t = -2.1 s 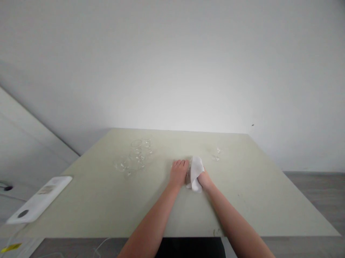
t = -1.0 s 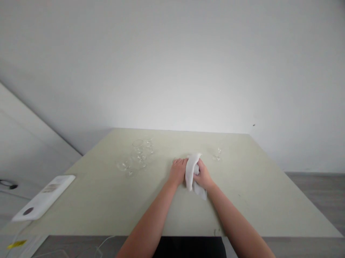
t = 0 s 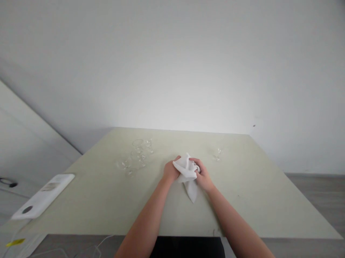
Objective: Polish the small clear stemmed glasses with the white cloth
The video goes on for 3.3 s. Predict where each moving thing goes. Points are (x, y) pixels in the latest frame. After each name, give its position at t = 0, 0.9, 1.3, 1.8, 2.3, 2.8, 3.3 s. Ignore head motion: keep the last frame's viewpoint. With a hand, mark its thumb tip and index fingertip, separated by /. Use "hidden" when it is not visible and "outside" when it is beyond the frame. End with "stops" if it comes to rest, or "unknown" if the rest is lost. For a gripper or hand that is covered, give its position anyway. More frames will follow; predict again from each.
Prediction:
white cloth: (187, 172) (196, 183) (196, 183) (197, 184) (201, 172) (195, 175) hidden
small clear stemmed glass: hidden (187, 175) (186, 174) (187, 175) (185, 162) stops
left hand: (184, 166)/(181, 162) (185, 171)/(188, 170) (184, 172)/(187, 170) (184, 173)/(187, 171) (187, 165)/(183, 158) (193, 165)/(187, 157) (186, 160)/(185, 155)
right hand: (192, 170)/(190, 161) (191, 176)/(192, 179) (192, 177)/(192, 179) (192, 177)/(193, 179) (195, 166)/(194, 164) (188, 170)/(186, 171) unknown

